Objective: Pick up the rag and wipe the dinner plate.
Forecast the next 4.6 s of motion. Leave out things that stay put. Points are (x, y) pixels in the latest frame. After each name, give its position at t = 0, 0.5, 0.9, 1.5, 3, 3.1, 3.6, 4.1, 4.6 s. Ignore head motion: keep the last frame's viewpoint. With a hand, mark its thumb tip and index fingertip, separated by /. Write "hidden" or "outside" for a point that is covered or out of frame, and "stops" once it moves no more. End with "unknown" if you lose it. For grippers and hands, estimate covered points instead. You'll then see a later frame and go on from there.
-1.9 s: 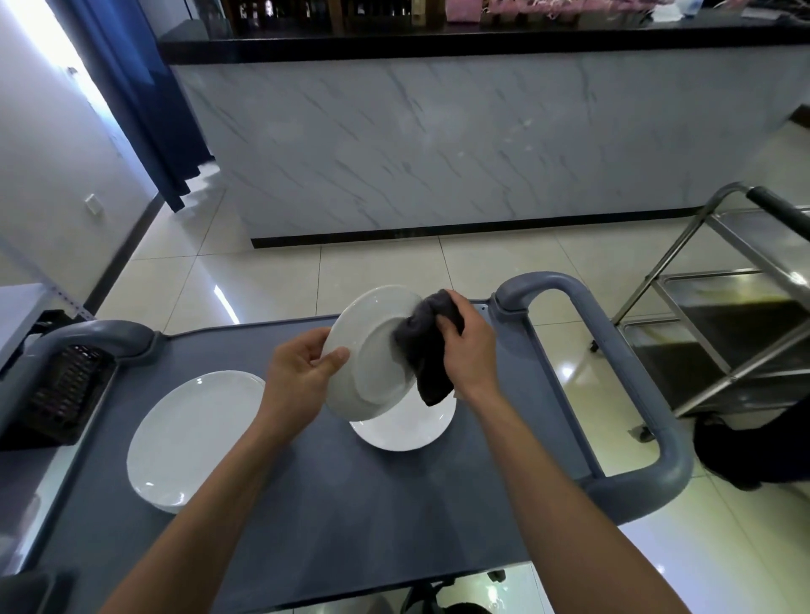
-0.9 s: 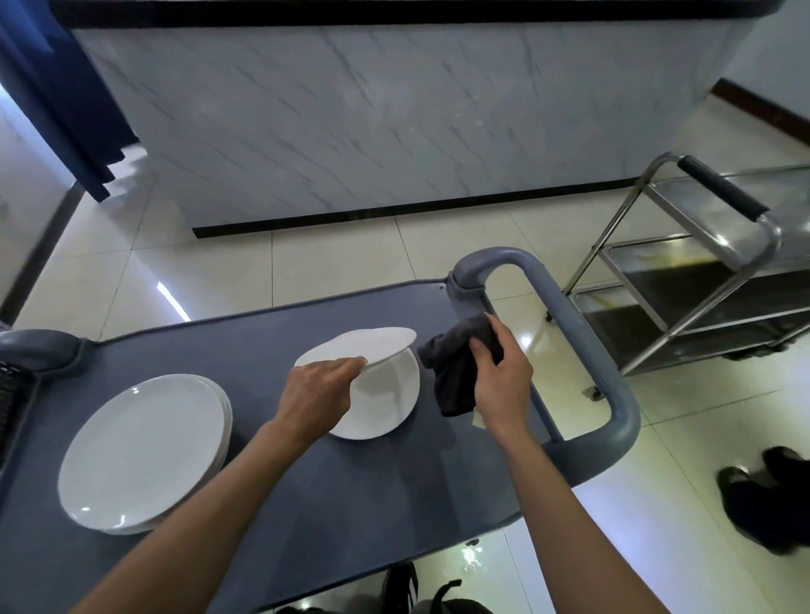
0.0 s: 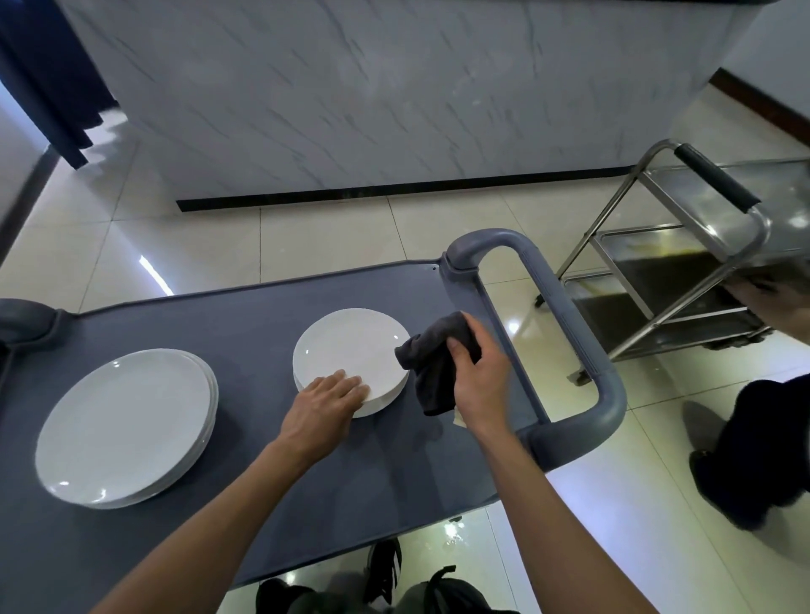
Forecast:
dark gray rag: (434, 358) (423, 364) (406, 366) (356, 357) (117, 414) (114, 417) (115, 422) (104, 432) (91, 442)
left hand: (343, 414)/(359, 396) (354, 410)/(359, 401) (352, 418)/(357, 407) (306, 400)/(309, 368) (82, 435)/(54, 430) (81, 434)/(54, 429) (73, 436)/(50, 429) (49, 442)/(40, 439) (45, 455)/(54, 439)
right hand: (453, 340)/(461, 313) (441, 345)/(448, 321) (424, 348)/(430, 322) (371, 337)/(374, 312) (127, 385)/(120, 353) (125, 387)/(117, 356) (127, 393)/(125, 359) (115, 405)/(99, 372) (101, 441)/(101, 397)

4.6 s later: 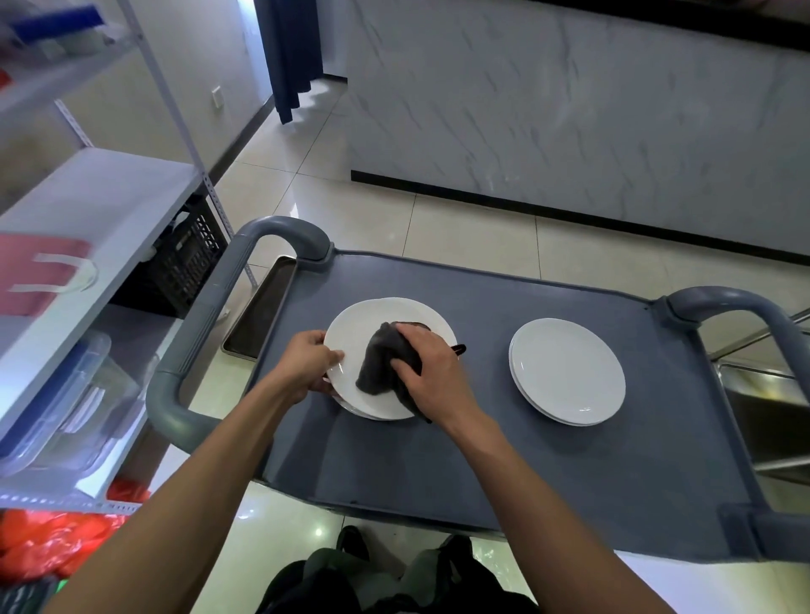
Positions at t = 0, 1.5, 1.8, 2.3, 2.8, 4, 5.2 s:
dark gray rag: (386, 361) (537, 284) (520, 306) (558, 308) (588, 267) (601, 287) (604, 313)
white dinner plate: (390, 357) (522, 276) (536, 264) (555, 275) (608, 322) (603, 307) (599, 296)
left hand: (338, 356)/(342, 346) (477, 292)/(489, 273) (490, 283)/(502, 268) (507, 282)/(519, 267) (556, 312)/(575, 294) (555, 309)/(570, 293) (546, 297)/(564, 282)
right hand: (396, 363)/(399, 327) (551, 288)/(556, 259) (527, 309)/(527, 284) (562, 320)/(567, 287) (603, 262)/(600, 232) (608, 292)/(607, 263) (623, 332)/(603, 294)

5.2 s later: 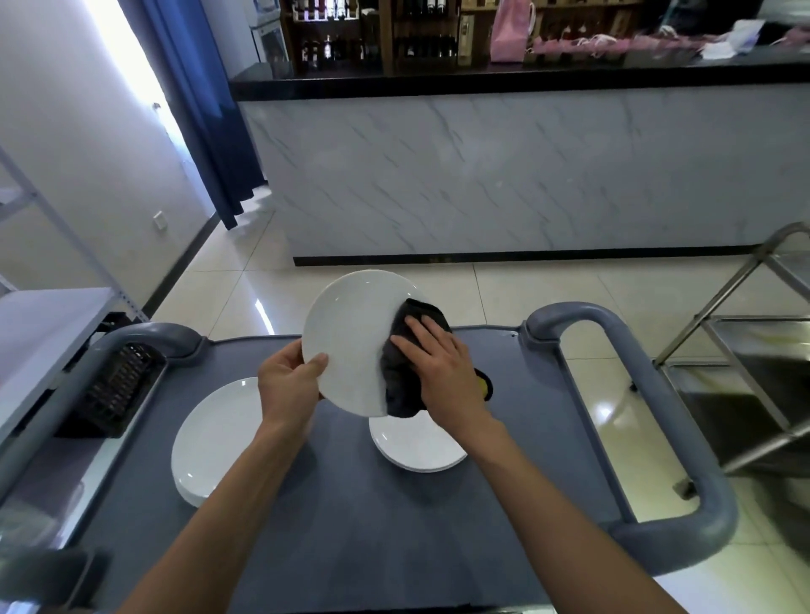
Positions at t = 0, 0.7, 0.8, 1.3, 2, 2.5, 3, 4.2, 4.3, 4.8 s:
dark gray rag: (406, 354) (370, 326) (372, 333) (398, 327) (370, 378) (417, 350) (419, 359) (408, 375) (410, 374) (416, 381)
white dinner plate: (372, 343) (397, 369) (397, 374) (396, 369) (379, 334) (377, 351) (376, 351) (360, 383) (362, 384) (364, 366)
left hand: (324, 353)/(328, 338) (349, 365)/(360, 348) (351, 370)/(362, 352) (345, 377)/(354, 356) (333, 354)/(338, 340) (330, 367)/(333, 342) (326, 362)/(327, 338) (324, 379)/(355, 419) (327, 381)/(357, 417) (318, 375)/(330, 370)
right hand: (430, 369)/(399, 338) (382, 325)/(362, 295) (383, 327)/(364, 300) (411, 318)/(398, 293) (374, 383)/(368, 353) (432, 339)/(425, 310) (426, 343)/(439, 316) (431, 368)/(423, 347) (434, 370)/(421, 346) (448, 379)/(419, 351)

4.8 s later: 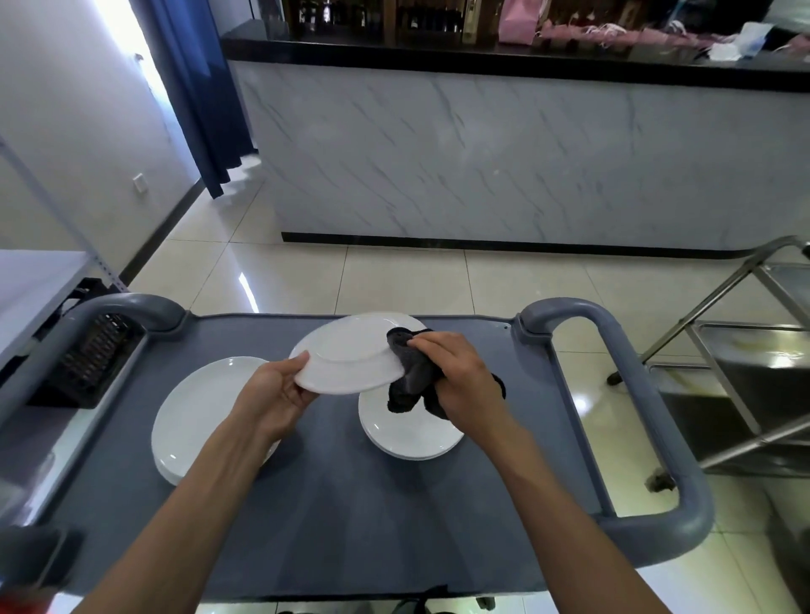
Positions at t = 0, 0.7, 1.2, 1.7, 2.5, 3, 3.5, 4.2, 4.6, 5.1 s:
dark gray rag: (413, 371) (409, 366) (388, 336) (384, 356) (393, 334) (400, 353) (347, 375) (407, 330) (368, 315) (335, 324)
white dinner plate: (359, 353) (346, 311) (377, 348) (382, 371) (380, 368) (361, 349) (352, 325) (360, 344) (367, 363) (361, 376)
left hand: (311, 359)/(323, 355) (306, 326)/(303, 299) (343, 350)/(344, 330) (353, 365)/(358, 348) (349, 367)/(355, 345) (323, 359)/(328, 343) (314, 341)/(318, 326) (313, 352)/(321, 334) (332, 360)/(337, 338) (335, 370)/(340, 346)
right hand: (446, 371)/(417, 341) (430, 361)/(416, 315) (400, 331)/(418, 291) (401, 352)/(400, 322) (404, 314)/(401, 293) (412, 334)/(412, 318) (356, 365)/(363, 332) (421, 310)/(421, 288) (377, 295)/(373, 269) (343, 306)/(341, 279)

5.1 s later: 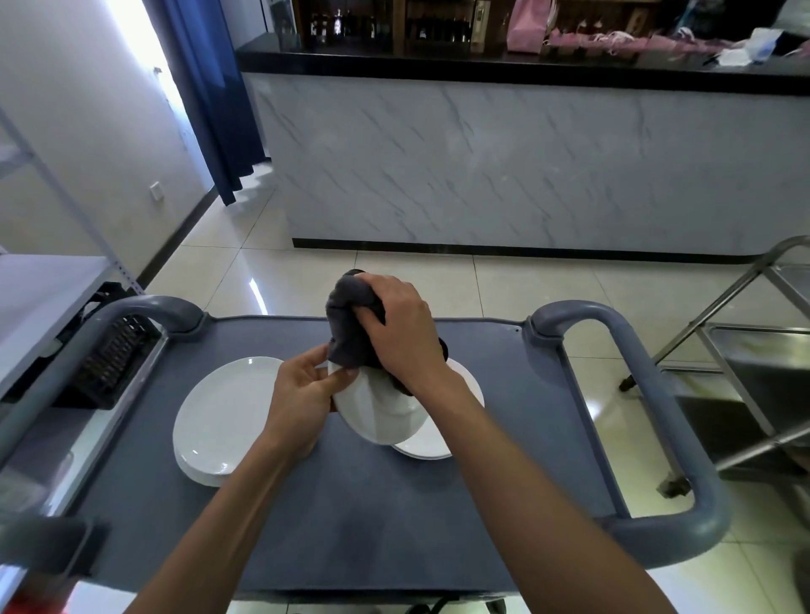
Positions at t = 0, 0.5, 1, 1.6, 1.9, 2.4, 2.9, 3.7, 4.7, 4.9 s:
dark gray rag: (353, 323) (419, 335) (382, 376) (441, 375) (480, 367) (525, 392) (528, 399) (496, 413) (408, 395) (357, 391)
white dinner plate: (378, 373) (378, 357) (373, 335) (382, 354) (396, 347) (437, 372) (432, 381) (427, 399) stops
left hand: (354, 368)/(359, 344) (339, 358)/(343, 341) (340, 346)/(341, 332) (347, 355)/(349, 342) (378, 352)/(381, 348) (409, 390)/(421, 387) (408, 410)/(429, 409) (419, 445)/(424, 436) (354, 421)/(363, 402) (300, 401)/(306, 383)
right hand: (361, 305)/(358, 279) (430, 310)/(430, 309) (398, 363)/(398, 341) (454, 360)/(450, 340) (497, 354)/(495, 339) (545, 377)/(548, 358) (549, 385)/(550, 367) (512, 400)/(515, 383) (422, 380)/(420, 361) (370, 374)/(369, 358)

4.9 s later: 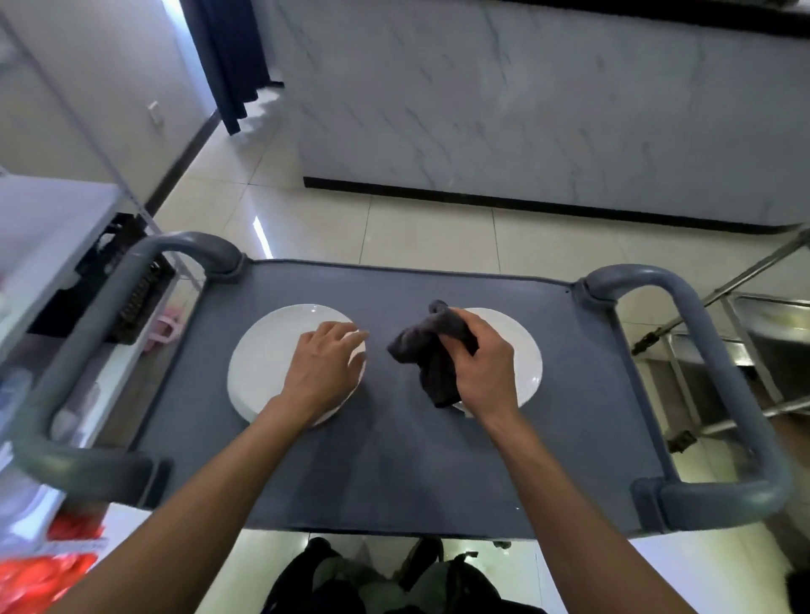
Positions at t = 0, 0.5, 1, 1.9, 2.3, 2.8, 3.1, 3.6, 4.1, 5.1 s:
dark gray rag: (430, 348) (322, 351) (307, 356) (306, 365) (278, 378) (272, 361) (294, 349) (347, 306) (422, 261) (465, 316)
white dinner plate: (294, 362) (294, 362) (292, 364) (288, 363) (286, 365) (285, 361) (298, 352) (360, 341) (412, 297) (462, 270)
left hand: (360, 354)/(364, 335) (254, 360)/(239, 338) (253, 368)/(239, 354) (240, 369)/(234, 360) (234, 377)/(244, 366) (232, 377)/(237, 357) (253, 369)/(259, 350) (314, 346)/(326, 331) (367, 316)/(374, 294) (413, 297)/(416, 278)
right hand: (445, 332)/(443, 315) (335, 331)/(326, 313) (320, 338)/(310, 318) (318, 347)/(312, 327) (292, 360)/(277, 335) (287, 381)/(288, 335) (305, 374)/(305, 330) (359, 319)/(355, 282) (435, 270)/(438, 233) (484, 323)/(477, 292)

